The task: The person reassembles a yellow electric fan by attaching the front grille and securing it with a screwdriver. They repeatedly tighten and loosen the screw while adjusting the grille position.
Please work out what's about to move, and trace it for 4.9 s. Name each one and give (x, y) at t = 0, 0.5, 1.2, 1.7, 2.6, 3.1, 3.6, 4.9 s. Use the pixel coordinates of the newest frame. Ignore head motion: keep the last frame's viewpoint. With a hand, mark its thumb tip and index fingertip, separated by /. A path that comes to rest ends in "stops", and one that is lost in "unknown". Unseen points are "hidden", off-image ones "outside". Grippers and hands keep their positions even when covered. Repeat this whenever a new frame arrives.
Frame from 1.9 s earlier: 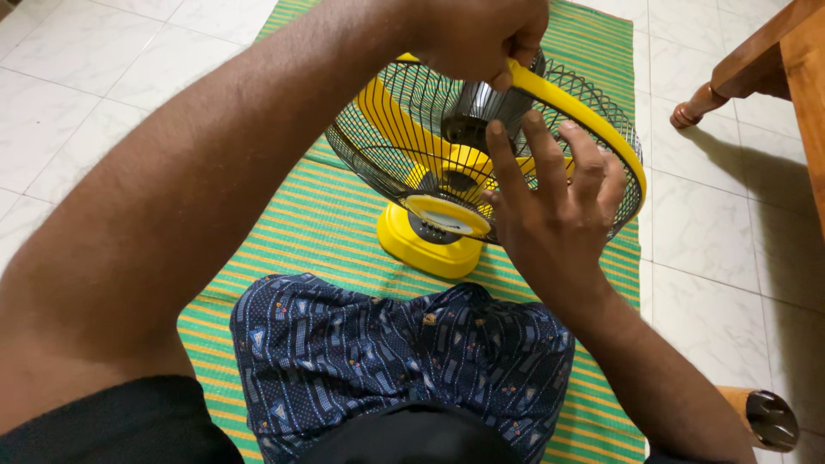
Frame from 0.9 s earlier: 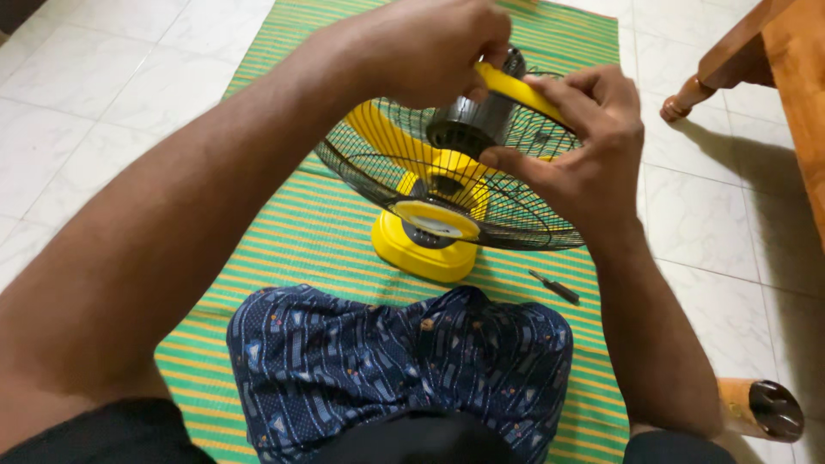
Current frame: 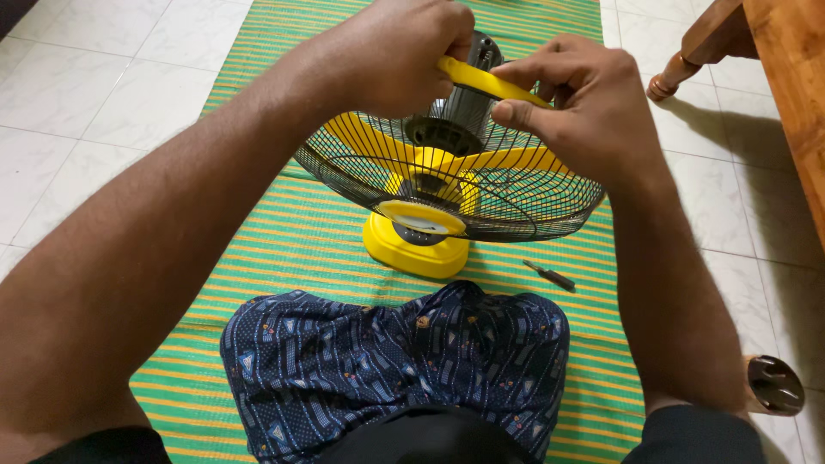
yellow electric fan: (436, 164) (434, 158) (448, 158) (436, 173) (453, 176) (453, 171) (410, 149) (409, 148)
right hand: (492, 118)/(499, 71) (504, 103)/(506, 65) (562, 119)/(569, 95) (602, 218)/(604, 205) (525, 255)/(563, 234) (525, 250)/(558, 231) (523, 226)/(619, 142) (460, 175)/(523, 80)

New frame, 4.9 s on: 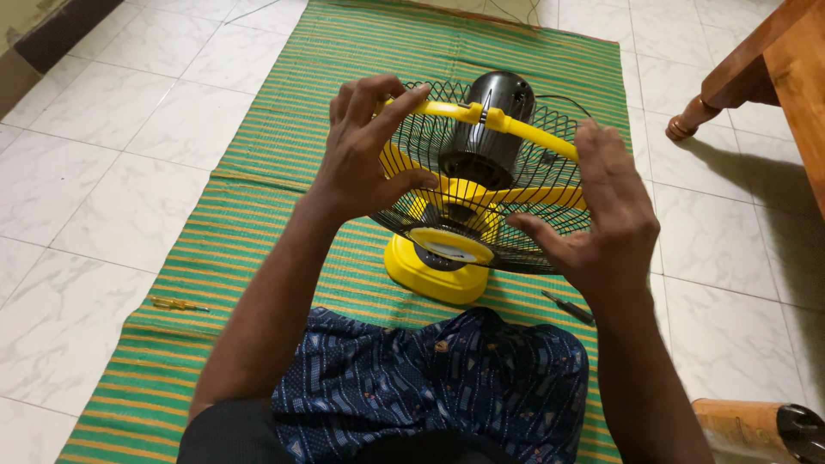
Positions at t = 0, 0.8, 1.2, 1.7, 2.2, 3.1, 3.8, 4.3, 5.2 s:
yellow electric fan: (467, 193) (486, 197) (561, 174) (561, 174) (561, 174) (581, 144) (582, 142) (580, 148) (556, 154)
black-handled screwdriver: (570, 308) (570, 308) (570, 308) (562, 315) (708, 136) (643, 109) (619, 109) (620, 111) (609, 121)
left hand: (435, 187)/(424, 90) (427, 173)/(411, 89) (551, 266)/(570, 243) (599, 252)/(612, 212) (501, 126)/(470, 45) (503, 131)/(502, 98) (501, 126)/(501, 98) (503, 128)/(504, 101) (495, 133)/(510, 101)
right hand: (510, 219)/(581, 135) (595, 235)/(626, 200) (724, 258)/(707, 242) (561, 322)/(567, 312) (705, 159)/(691, 145) (629, 124)/(645, 98) (620, 106)/(613, 93) (626, 106)/(609, 98) (614, 127)/(599, 111)

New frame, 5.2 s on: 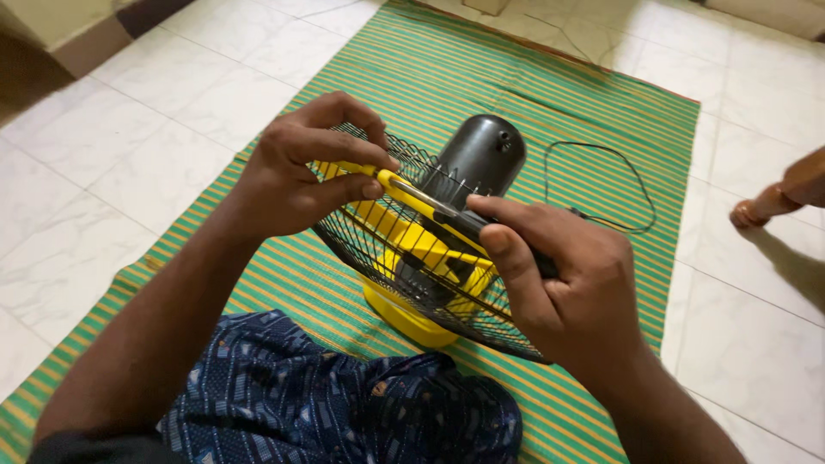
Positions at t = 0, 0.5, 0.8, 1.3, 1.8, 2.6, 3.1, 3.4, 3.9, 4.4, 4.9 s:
yellow electric fan: (428, 240) (408, 248) (401, 251) (400, 253) (397, 254) (394, 254) (390, 255) (392, 256) (391, 257) (393, 257) (385, 263)
black-handled screwdriver: (464, 222) (446, 217) (437, 218) (429, 222) (431, 221) (428, 232) (429, 234) (421, 229) (423, 232) (416, 238) (408, 236)
right hand: (487, 228)/(482, 202) (464, 244)/(453, 199) (467, 225)/(464, 198) (452, 222)/(458, 201) (449, 229)/(454, 206) (467, 226)/(460, 205) (475, 234)/(475, 206) (478, 221)/(478, 202) (474, 230)/(486, 201) (488, 229)/(495, 203) (484, 217)/(487, 197)

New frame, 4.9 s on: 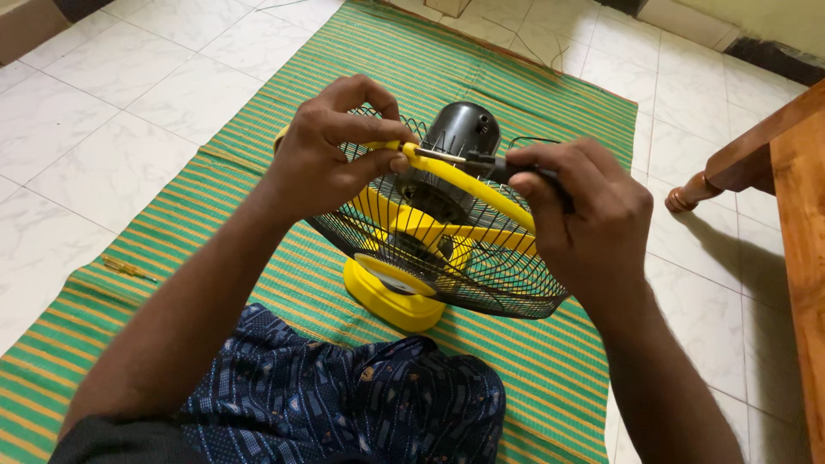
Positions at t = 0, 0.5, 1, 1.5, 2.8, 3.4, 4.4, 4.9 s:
yellow electric fan: (418, 223) (410, 224) (406, 221) (397, 216) (407, 226) (400, 232) (366, 207) (367, 200)
black-handled screwdriver: (495, 168) (480, 175) (478, 169) (478, 167) (480, 162) (480, 166) (476, 154) (476, 155)
left hand: (407, 166)/(413, 138) (404, 162)/(412, 133) (406, 155)/(410, 129) (410, 145)/(411, 118) (408, 143)/(412, 114) (398, 140)/(401, 117) stops
right hand: (511, 176)/(515, 157) (498, 189)/(510, 161) (495, 187)/(508, 156) (501, 175)/(501, 147) (489, 173)/(501, 147) (479, 181)/(496, 152) (482, 164)/(493, 143) (485, 169)/(488, 141)

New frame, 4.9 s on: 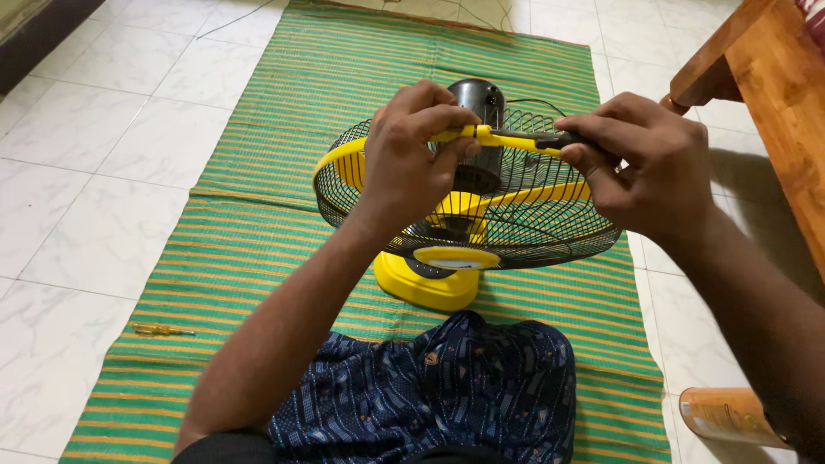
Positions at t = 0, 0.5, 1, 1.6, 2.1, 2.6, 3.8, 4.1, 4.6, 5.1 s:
black-handled screwdriver: (554, 139) (559, 142) (570, 140) (557, 144) (553, 141) (559, 132) (550, 137) (578, 229) (598, 292) (523, 313)
right hand: (565, 150)/(564, 125) (560, 156)/(567, 130) (560, 163)/(573, 128) (556, 166)/(562, 133) (558, 148)/(552, 134) (572, 142)/(577, 120) (564, 155)/(570, 138) unknown

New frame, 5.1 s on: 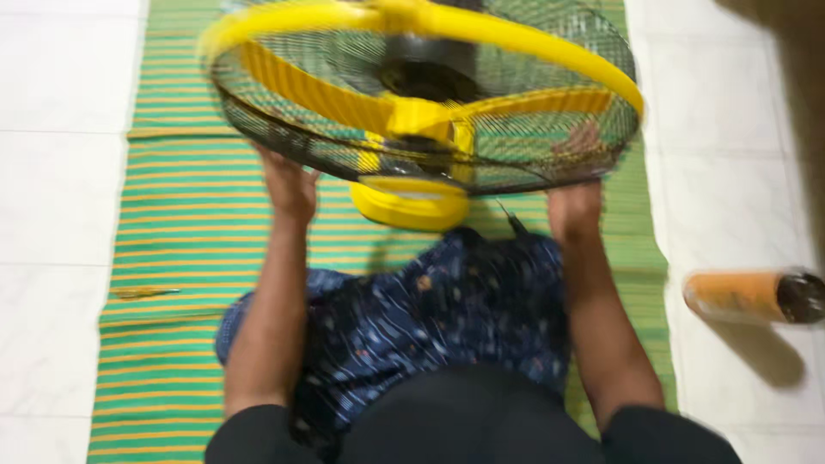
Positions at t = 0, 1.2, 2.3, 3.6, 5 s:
yellow electric fan: (419, 119) (421, 105) (380, 78) (402, 79) (402, 79)
black-handled screwdriver: (514, 222) (514, 222) (514, 222) (514, 222) (409, 172)
left hand: (252, 143)/(272, 117) (235, 90)/(256, 76) (264, 46)/outside (379, 195)/(395, 189) (231, 202)/(223, 207)
right hand: (590, 161)/(586, 130) (617, 137)/(589, 108) (548, 166)/(506, 74) (528, 241)/(531, 240) (376, 234)/(354, 176)

